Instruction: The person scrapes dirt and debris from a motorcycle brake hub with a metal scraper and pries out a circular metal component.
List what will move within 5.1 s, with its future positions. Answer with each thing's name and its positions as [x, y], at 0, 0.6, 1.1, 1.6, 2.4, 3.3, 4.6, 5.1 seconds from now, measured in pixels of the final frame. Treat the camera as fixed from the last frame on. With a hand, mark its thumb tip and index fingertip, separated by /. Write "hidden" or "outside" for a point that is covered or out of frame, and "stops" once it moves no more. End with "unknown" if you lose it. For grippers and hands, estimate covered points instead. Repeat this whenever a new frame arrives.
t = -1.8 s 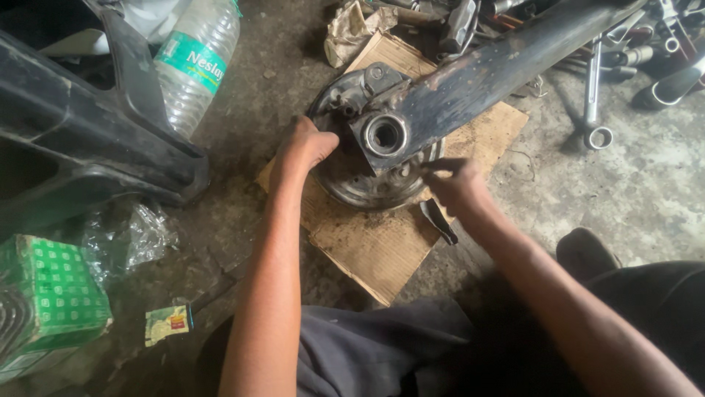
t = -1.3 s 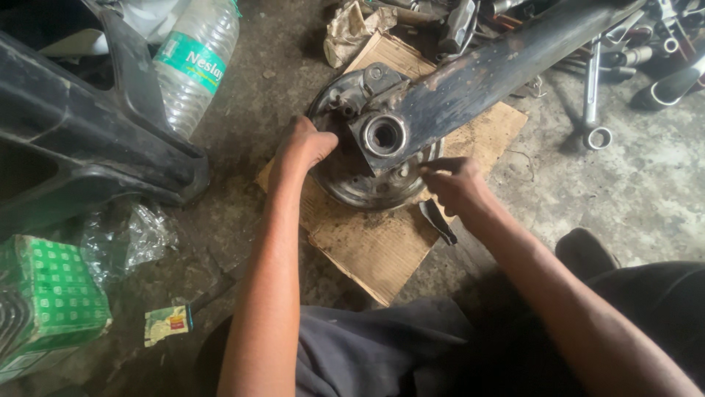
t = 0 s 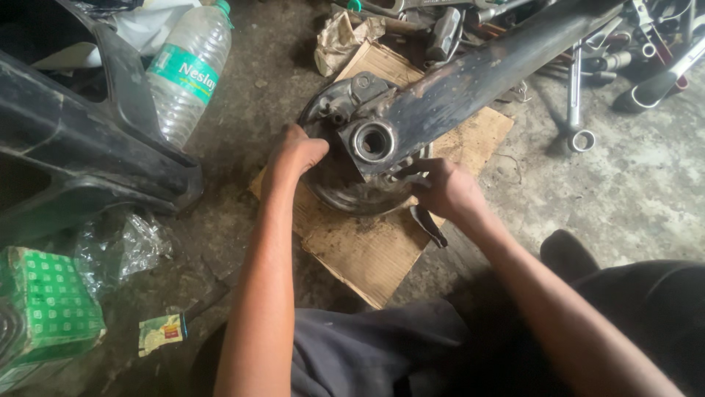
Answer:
small flat metal scraper: [410, 179] [399, 186] [399, 184] [407, 188] [412, 193] [408, 187] [411, 196] [414, 196]
right hand: [408, 184]/[398, 174] [408, 185]/[399, 184] [408, 195]/[398, 181] [413, 191]/[405, 182] [418, 197]/[406, 186] [412, 191]/[401, 176] [414, 201]/[401, 185] [414, 202]/[401, 189]

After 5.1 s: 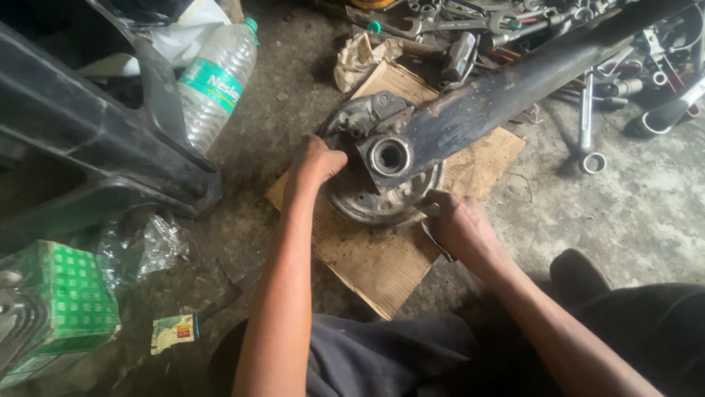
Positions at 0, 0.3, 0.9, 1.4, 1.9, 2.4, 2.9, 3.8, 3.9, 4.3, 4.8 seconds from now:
right hand: [427, 214]/[415, 200] [425, 215]/[420, 200] [423, 213]/[417, 200] [418, 210]/[414, 195] [420, 207]/[412, 185] [425, 210]/[415, 199] [422, 210]/[415, 197] [423, 211]/[415, 196] [425, 208]/[418, 181] [416, 212]/[410, 186] [420, 208]/[410, 197]

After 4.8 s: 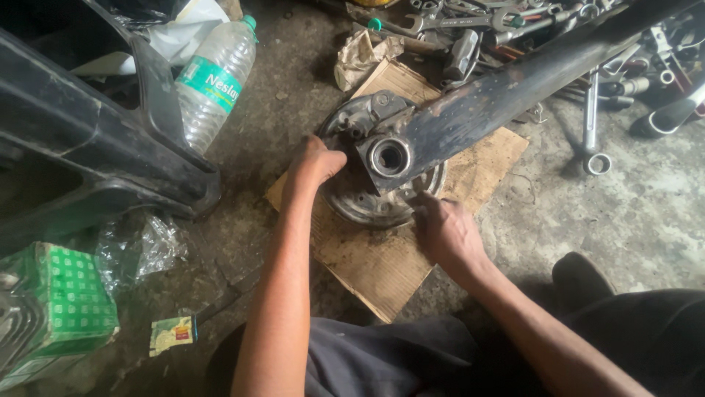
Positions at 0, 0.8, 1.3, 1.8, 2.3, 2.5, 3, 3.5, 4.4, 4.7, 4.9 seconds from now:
small flat metal scraper: [418, 208] [416, 205] [420, 208] [422, 205] [423, 210] [423, 205] [421, 201] [422, 199] [409, 194] [423, 197] [407, 196]
right hand: [420, 209]/[411, 198] [419, 213]/[413, 191] [416, 210]/[410, 197] [417, 206]/[413, 181] [421, 214]/[416, 200] [424, 212]/[415, 195] [419, 205]/[413, 185] [419, 203]/[415, 185] [417, 202]/[403, 189] [419, 201]/[416, 190] [415, 202]/[406, 194]

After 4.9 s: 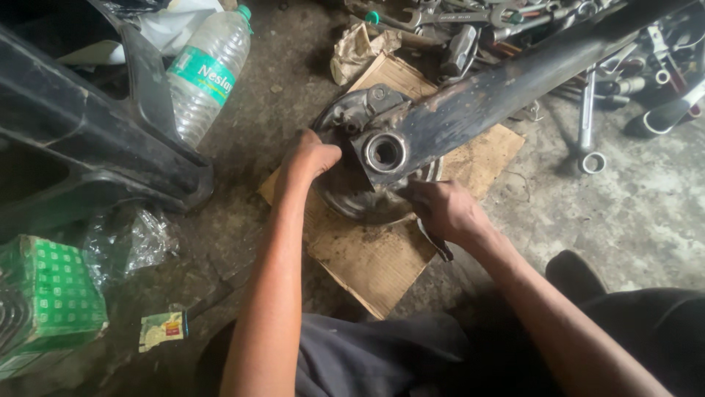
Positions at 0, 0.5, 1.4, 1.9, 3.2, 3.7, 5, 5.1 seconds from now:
metal brake hub with black swing arm: [397, 147] [396, 147] [399, 145] [395, 147] [392, 142] [390, 132] [381, 128] [383, 128]
small flat metal scraper: [402, 192] [409, 201] [425, 192] [426, 195] [423, 182] [420, 187] [420, 187] [405, 176]
left hand: [325, 155]/[315, 147] [324, 156]/[314, 148] [324, 155]/[313, 144] [322, 155]/[314, 146] [326, 134]/[319, 142] [321, 143]/[315, 145] [322, 157]/[316, 156] [323, 148]/[316, 152]
right hand: [410, 199]/[401, 190] [406, 205]/[400, 189] [424, 196]/[414, 182] [435, 206]/[425, 188] [433, 190]/[434, 163] [418, 189]/[418, 177] [423, 181]/[413, 172] [415, 189]/[408, 179]

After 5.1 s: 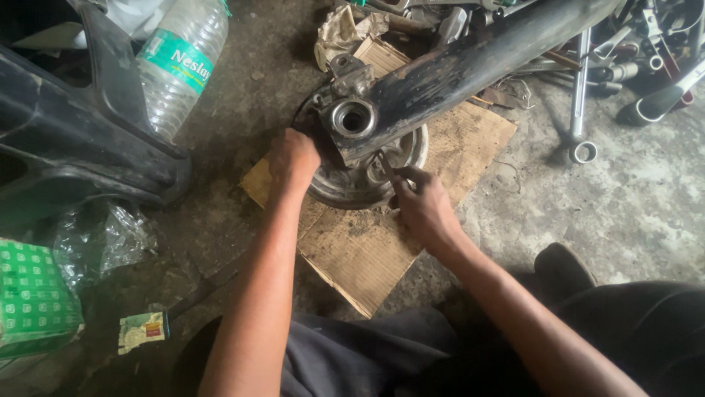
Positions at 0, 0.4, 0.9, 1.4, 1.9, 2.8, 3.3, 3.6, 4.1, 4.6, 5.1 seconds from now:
small flat metal scraper: [389, 169] [396, 181] [387, 180] [383, 179] [389, 188] [392, 180] [385, 179] [386, 176] [388, 175] [382, 177] [406, 166]
left hand: [306, 141]/[299, 144] [331, 87]/[308, 95] [379, 120]/[322, 90] [380, 120]/[321, 90] [379, 124]/[321, 94] [379, 122]/[320, 92] [376, 117]/[322, 92] [367, 106]/[322, 92] [351, 105]/[321, 93] [349, 107]/[320, 95] [343, 103]/[320, 96]
right hand: [399, 182]/[392, 172] [401, 183]/[394, 177] [386, 185]/[381, 182] [394, 186]/[382, 181] [387, 190]/[382, 179] [389, 188]/[390, 172] [381, 181]/[381, 165] [382, 179]/[378, 165] [387, 175]/[382, 164] [384, 180]/[378, 166] [398, 179]/[397, 169]

